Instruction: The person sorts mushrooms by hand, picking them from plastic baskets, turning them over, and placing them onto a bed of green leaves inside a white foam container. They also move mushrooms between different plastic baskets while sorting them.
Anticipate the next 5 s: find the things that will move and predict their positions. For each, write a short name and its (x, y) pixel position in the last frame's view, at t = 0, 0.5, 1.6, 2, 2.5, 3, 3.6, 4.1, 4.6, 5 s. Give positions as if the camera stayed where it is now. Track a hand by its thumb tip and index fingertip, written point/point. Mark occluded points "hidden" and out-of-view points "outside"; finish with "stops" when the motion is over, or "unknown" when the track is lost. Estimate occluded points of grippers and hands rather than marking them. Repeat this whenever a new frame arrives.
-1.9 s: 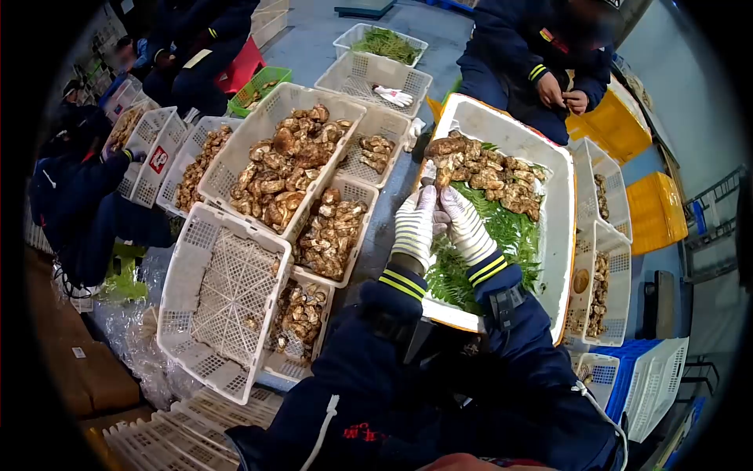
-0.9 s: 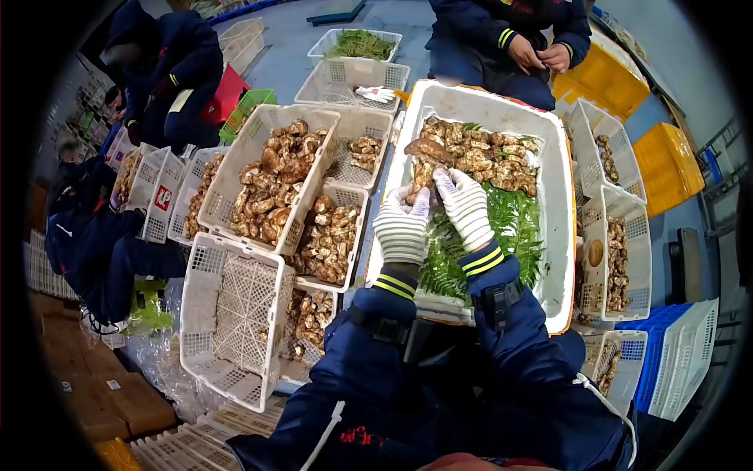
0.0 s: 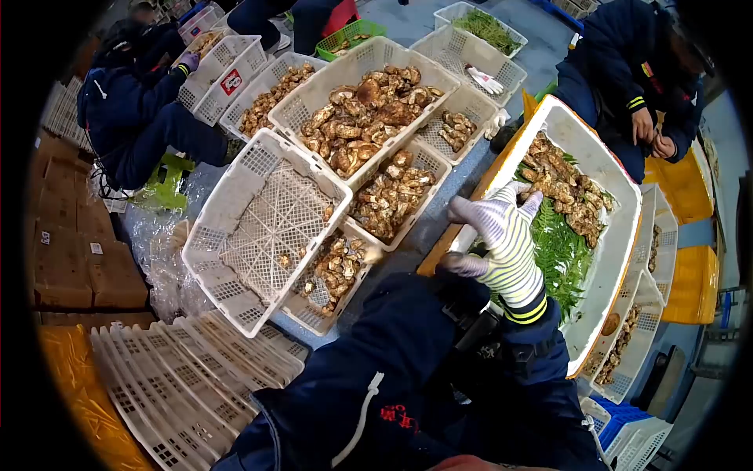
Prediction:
large wide-capped mushroom: (532, 188) (500, 123) hidden hidden hidden hidden hidden hidden hidden hidden
short plump brown mushroom: hidden hidden (545, 179) (545, 179) (539, 177) (539, 227) (544, 219) (539, 220) (551, 229) (548, 230)
slender brown mushroom: hidden hidden hidden hidden hidden (609, 228) (573, 212) (577, 223) (573, 235) (570, 230)
left hand: (534, 202)/(529, 197) (487, 150)/(480, 146) (474, 149)/(472, 140) (517, 203)/(517, 195) (536, 215)/(533, 205) (528, 200)/(543, 211) (560, 221)/(549, 214) (553, 225)/(542, 207) (563, 237)/(558, 225) (562, 239)/(562, 223)
right hand: (449, 259)/(462, 206) (561, 214)/(548, 204) (575, 215)/(562, 206) (540, 201)/(543, 194) (536, 176)/(535, 177) (545, 252)/(551, 231) (561, 212)/(566, 201) (576, 213)/(564, 210) (578, 230)/(568, 216) (579, 228)/(565, 217)

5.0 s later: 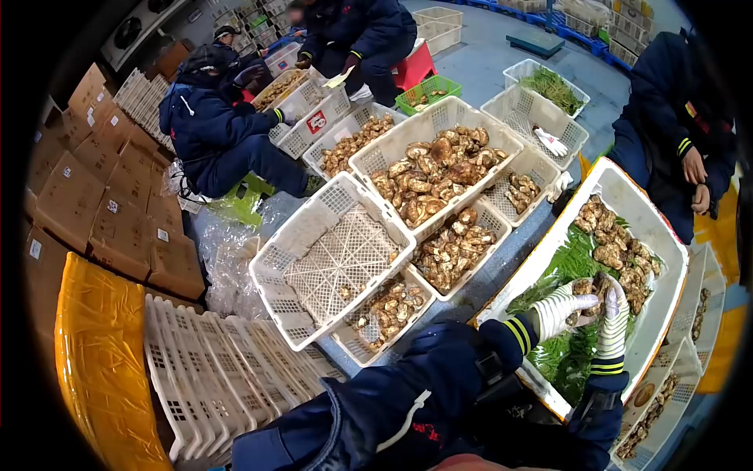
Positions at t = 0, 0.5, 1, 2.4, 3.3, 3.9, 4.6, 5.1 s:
short plump brown mushroom: (581, 290) (580, 284) (581, 285) (565, 279) (564, 282) (563, 283) (563, 283) (579, 296)
slender brown mushroom: (600, 290) (600, 285) (599, 284) (593, 280) (600, 286) (596, 288) (610, 296) (669, 396)
left hand: (594, 299)/(597, 283) (596, 293)/(592, 272) (594, 296)/(587, 268) (554, 246)/(586, 254) (552, 246)/(589, 255) (551, 247)/(591, 262) (551, 248)/(584, 256) (570, 260)/(586, 273)
right hand: (612, 289)/(602, 278) (609, 290)/(595, 276) (601, 292)/(591, 285) (620, 285)/(609, 276) (579, 307)/(608, 271) (571, 306)/(601, 276) (598, 298)/(590, 284) (675, 388)/(666, 384)

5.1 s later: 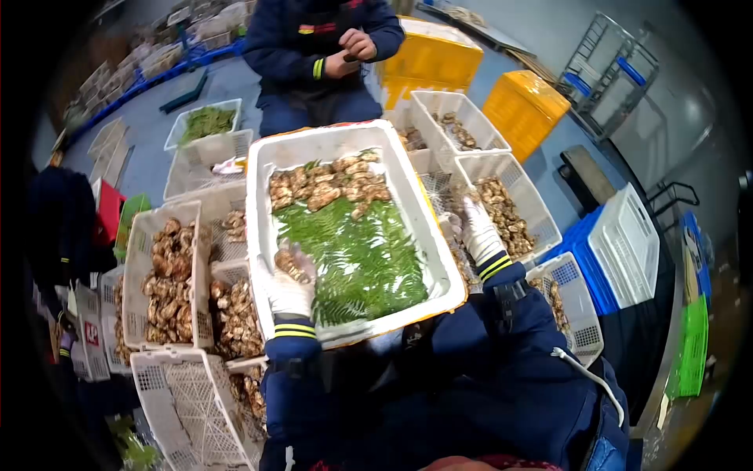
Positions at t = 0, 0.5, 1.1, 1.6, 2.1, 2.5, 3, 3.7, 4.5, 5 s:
short plump brown mushroom: (291, 265) (303, 258) (312, 254) hidden hidden hidden hidden hidden hidden hidden
short pale-stemmed mushroom: hidden hidden (357, 209) (357, 209) (357, 209) (349, 202) (317, 270) (312, 268) (314, 269) (312, 256)
left hand: (257, 255)/(282, 245) (269, 249)/(295, 237) (274, 249)/(301, 229) (269, 255)/(286, 248) (277, 254)/(295, 249) (279, 252)/(293, 246) (310, 251)/(314, 252) (306, 247)/(310, 246) (306, 246)/(309, 244) (286, 241)/(308, 234)
right hand: (468, 197)/(458, 204) (510, 225)/(502, 228) (314, 271)/(320, 249) (546, 256)/(535, 254) (430, 179)/(427, 176) (350, 211)/(350, 210) (322, 246)/(323, 243) (360, 189)/(361, 180) (381, 183)/(378, 176) (362, 184)/(364, 175)

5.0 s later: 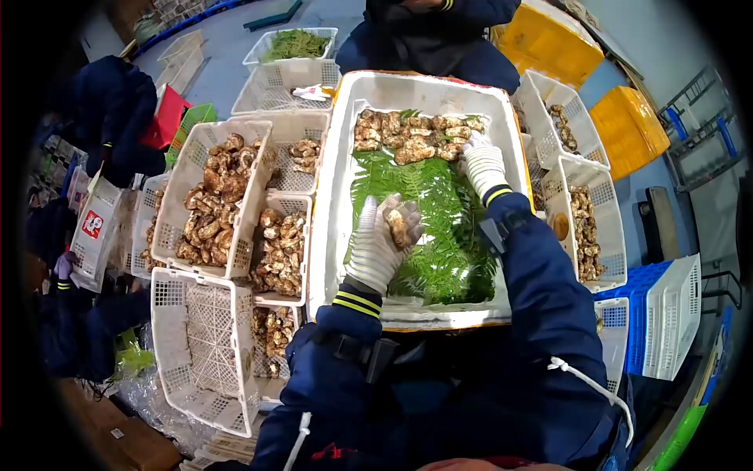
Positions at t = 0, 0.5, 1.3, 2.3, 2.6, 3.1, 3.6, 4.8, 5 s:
short pale-stemmed mushroom: (399, 227) (388, 238) (405, 221) (431, 220) (433, 222) (434, 225) (433, 226) (591, 209) (589, 207)
thick dark brown mushroom: (468, 161) (460, 216) (472, 225) (456, 239) (457, 239) (459, 242) (460, 255) (572, 249) (567, 247)
left hand: (370, 198)/(397, 196) (353, 197)/(405, 193) (398, 216)/(396, 192) (428, 225)/(420, 202) (429, 229)/(423, 204) (433, 229)/(429, 208) (439, 238)/(426, 199) (421, 222)/(421, 215) (423, 223)/(422, 216)
right hand: (466, 153)/(470, 144) (471, 210)/(476, 186) (474, 205)/(454, 204) (439, 239)/(442, 208) (440, 238)/(445, 207) (443, 238)/(448, 203) (449, 223)/(443, 211) (590, 210)/(577, 204) (583, 212)/(575, 201)

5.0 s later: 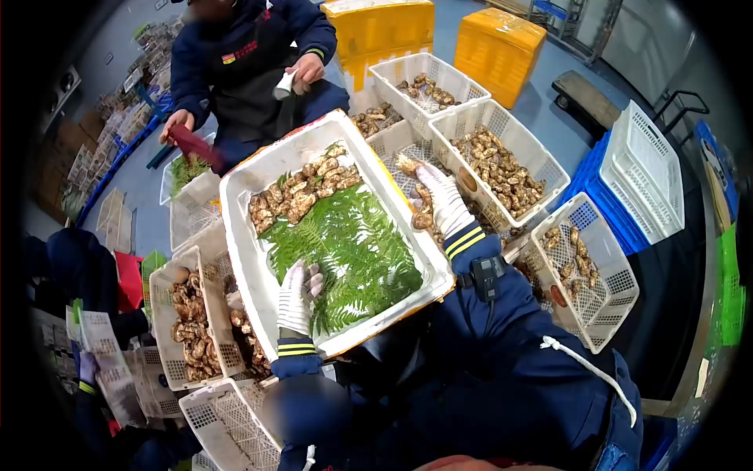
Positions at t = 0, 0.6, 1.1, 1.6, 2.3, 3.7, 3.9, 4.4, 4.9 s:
short pale-stemmed mushroom: (409, 165) (484, 172) hidden hidden hidden hidden hidden hidden hidden
thick dark brown mushroom: (424, 208) (468, 193) (353, 252) (324, 253) (318, 252) (314, 269) (312, 263) (221, 287) hidden
left hand: (297, 268)/(303, 260) (306, 270)/(309, 264) (333, 271)/(334, 251) (318, 270)/(315, 253) (307, 276)/(287, 251) (289, 273)/(301, 251) (303, 272)/(308, 251) (228, 293)/(223, 284) (216, 287)/(216, 277)
right hand: (421, 169)/(413, 164) (497, 161)/(479, 163) (355, 212)/(345, 207) (329, 241)/(326, 233) (329, 256)/(324, 226) (320, 288)/(316, 258) (321, 282)/(315, 252) (335, 230)/(333, 215) (307, 206)/(305, 196)

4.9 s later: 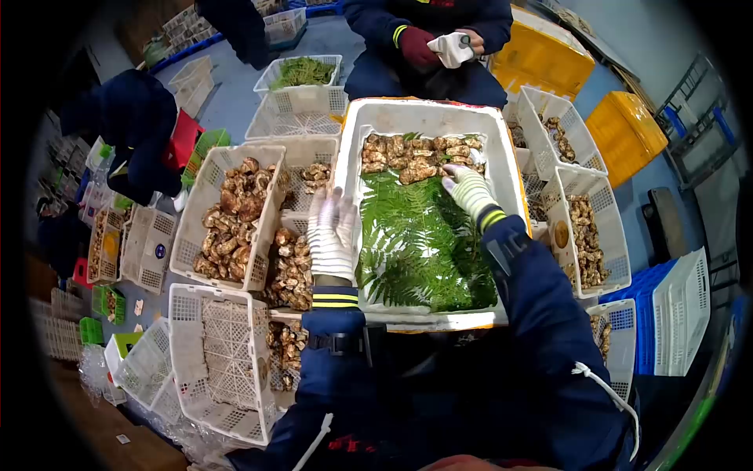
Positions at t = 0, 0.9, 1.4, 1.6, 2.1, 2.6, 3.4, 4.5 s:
long round-capped mushroom: (419, 172) (405, 187) (409, 194) (398, 188) (397, 194) (393, 196) (400, 214) (372, 209)
left hand: (327, 204)/(326, 193) (356, 205)/(359, 198) (353, 205)/(358, 198) (352, 205)/(359, 199) (396, 226)/(370, 199) (388, 221)/(371, 213) (400, 218)/(421, 229) (399, 216)/(403, 226)
right hand: (445, 179)/(446, 168) (403, 186)/(400, 194) (425, 195)/(395, 202) (405, 197)/(396, 205) (390, 216)/(398, 215) (384, 225)/(395, 212) (417, 185)/(396, 186) (465, 173)/(463, 166)

